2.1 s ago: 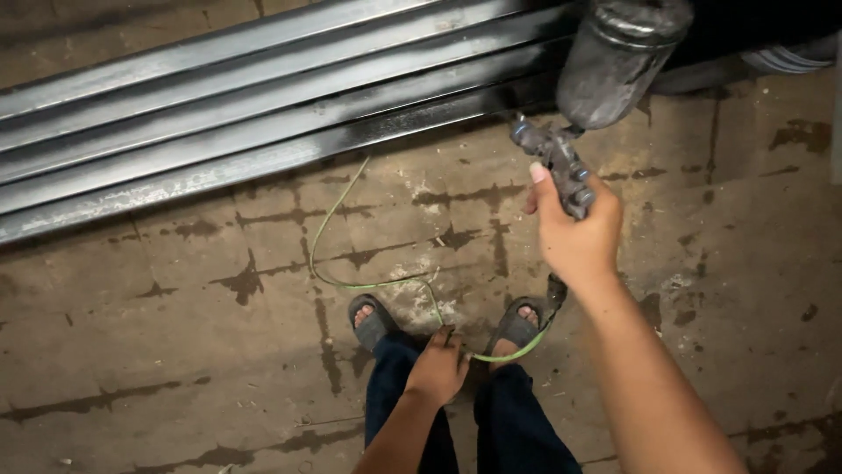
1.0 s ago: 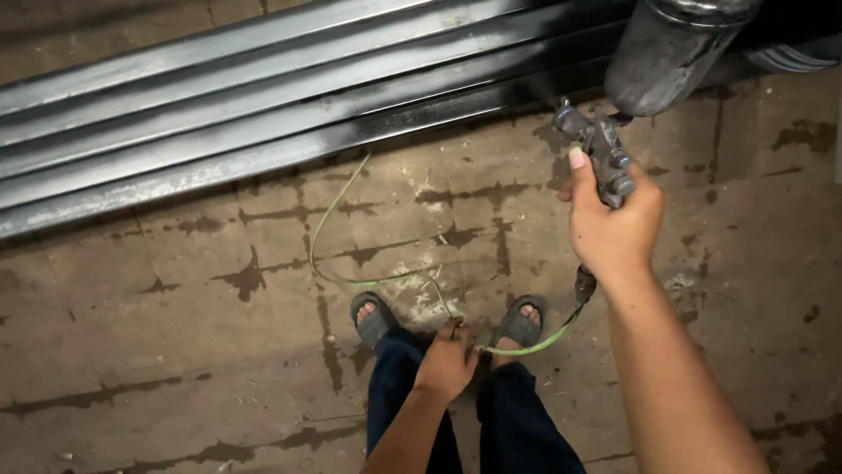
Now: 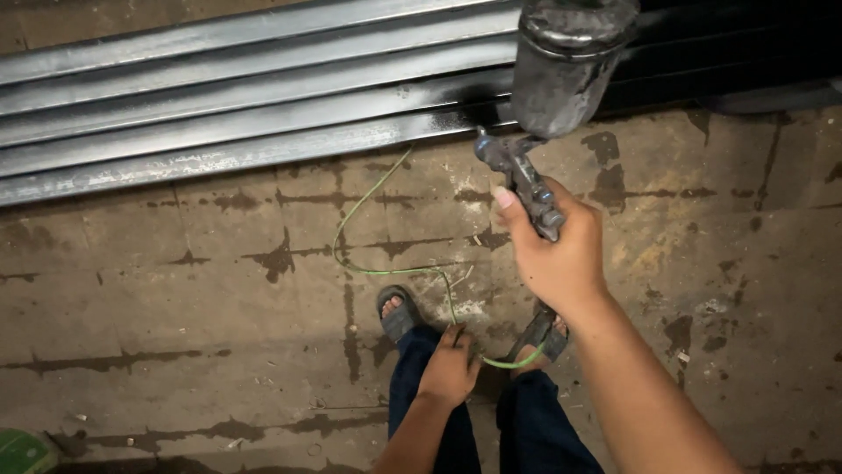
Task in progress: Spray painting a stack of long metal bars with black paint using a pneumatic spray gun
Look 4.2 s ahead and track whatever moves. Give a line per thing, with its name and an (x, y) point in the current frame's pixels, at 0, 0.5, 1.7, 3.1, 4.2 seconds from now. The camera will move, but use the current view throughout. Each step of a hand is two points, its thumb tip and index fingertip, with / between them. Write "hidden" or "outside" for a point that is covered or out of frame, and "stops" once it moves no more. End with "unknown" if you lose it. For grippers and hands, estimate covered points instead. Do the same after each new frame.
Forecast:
gray pneumatic spray gun with paint cup: (539, 134) (592, 115) (813, 116) (510, 128) (745, 113)
green air hose: (445, 279) (447, 279) (484, 282) (443, 276) (478, 283)
left hand: (479, 357)/(471, 337) (484, 353)/(474, 332) (536, 349)/(523, 330) (479, 353)/(472, 337) (518, 354)/(510, 334)
right hand: (501, 197)/(502, 206) (551, 171)/(552, 199) (745, 150)/(739, 174) (488, 195)/(490, 200) (691, 148)/(677, 186)

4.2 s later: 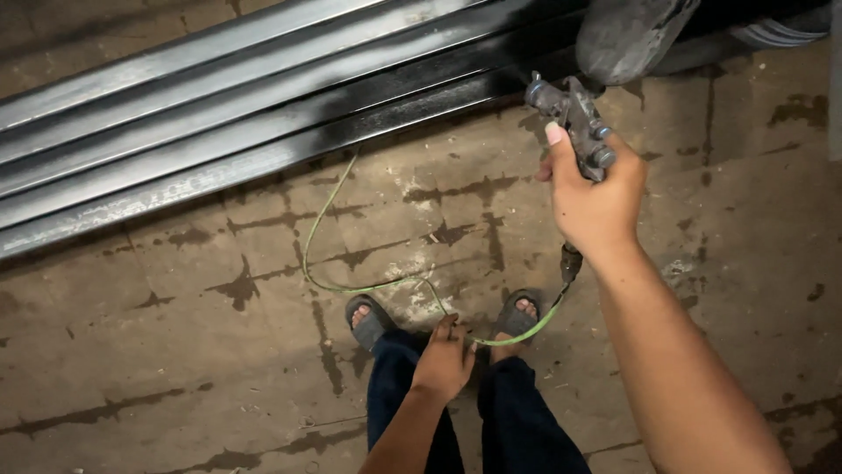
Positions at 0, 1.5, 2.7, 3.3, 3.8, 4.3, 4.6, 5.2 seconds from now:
gray pneumatic spray gun with paint cup: (595, 84) (440, 124) (666, 51) (598, 94) (407, 154) (356, 196) (436, 189) (688, 129)
green air hose: (428, 282) (409, 285) (431, 281) (435, 276) (366, 296) (333, 295) (346, 300) (396, 275)
left hand: (473, 346)/(467, 327) (448, 360)/(443, 336) (491, 343)/(485, 323) (488, 352)/(479, 340) (415, 372)/(409, 360) (379, 389)/(374, 382) (394, 392)/(387, 378) (476, 355)/(469, 337)
right hand: (555, 126)/(553, 165) (418, 187)/(428, 200) (617, 98)/(609, 143) (559, 153)/(561, 176) (387, 220)/(398, 225) (336, 254)/(348, 263) (405, 238)/(409, 251) (628, 161)/(608, 182)

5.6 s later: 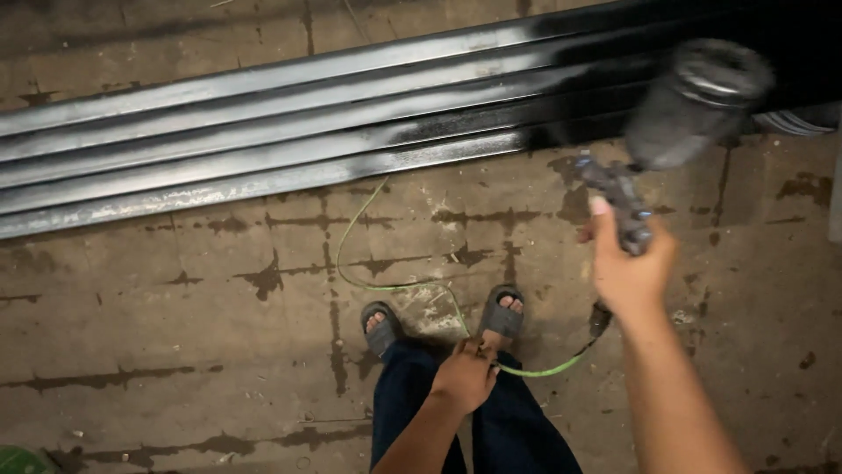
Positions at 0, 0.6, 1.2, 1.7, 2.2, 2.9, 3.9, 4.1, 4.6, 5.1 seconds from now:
gray pneumatic spray gun with paint cup: (642, 163) (466, 177) (438, 164) (565, 138) (692, 131) (666, 130) (433, 152) (419, 153) (511, 143) (625, 135)
green air hose: (445, 286) (421, 293) (420, 289) (436, 288) (469, 283) (456, 282) (417, 283) (416, 280) (423, 283) (454, 282)
left hand: (497, 369)/(491, 351) (461, 374)/(458, 362) (452, 369)/(448, 355) (475, 361)/(468, 344) (518, 357)/(516, 336) (509, 358)/(506, 336) (445, 366)/(441, 351) (445, 365)/(442, 357) (456, 363)/(455, 351) (494, 354)/(490, 341)
right hand: (599, 202)/(590, 226) (444, 228)/(454, 247) (417, 215)/(426, 230) (532, 174)/(528, 207) (653, 161)/(640, 190) (628, 165)/(620, 193) (411, 205)/(420, 213) (405, 206)/(415, 226) (490, 183)/(482, 220) (589, 171)/(577, 205)

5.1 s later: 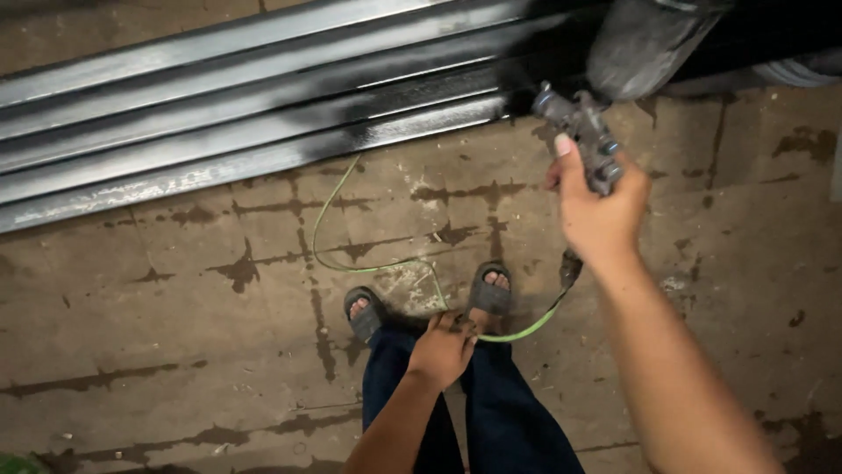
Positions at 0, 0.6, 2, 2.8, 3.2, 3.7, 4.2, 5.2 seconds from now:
gray pneumatic spray gun with paint cup: (603, 95) (750, 76) (708, 68) (621, 70) (502, 92) (386, 109) (391, 107) (644, 75)
green air hose: (430, 265) (452, 263) (450, 265) (434, 264) (406, 266) (393, 267) (317, 300) (410, 269)
left hand: (475, 338)/(471, 324) (508, 329)/(505, 312) (509, 335)/(504, 317) (491, 337)/(486, 319) (451, 339)/(448, 323) (417, 348)/(417, 327) (389, 350)/(386, 345) (475, 330)/(466, 322)
right hand: (563, 140)/(551, 180) (697, 111)/(676, 138) (665, 103)/(648, 149) (582, 122)/(582, 140) (474, 144)/(478, 171) (369, 169)/(382, 189) (373, 165)/(382, 187) (602, 113)/(584, 155)

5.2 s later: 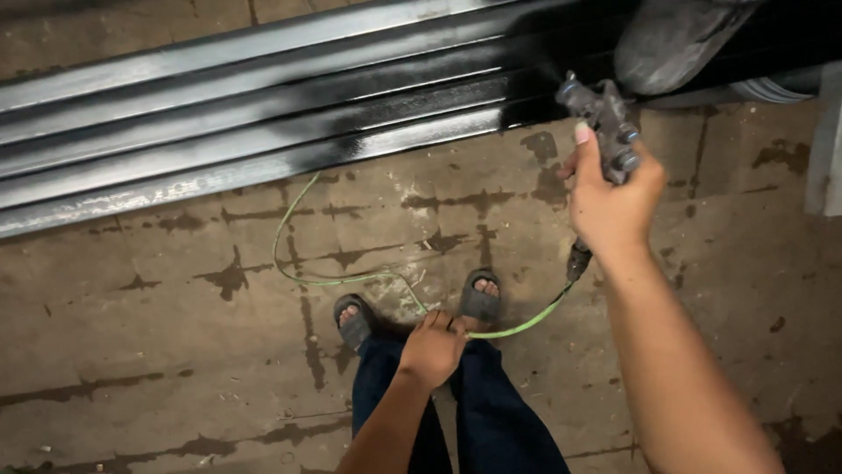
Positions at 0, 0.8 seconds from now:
gray pneumatic spray gun with paint cup: (624, 90) (531, 111)
left hand: (464, 337)/(456, 329) (447, 348)/(441, 340)
right hand: (584, 125)/(568, 166) (499, 156)/(497, 187)

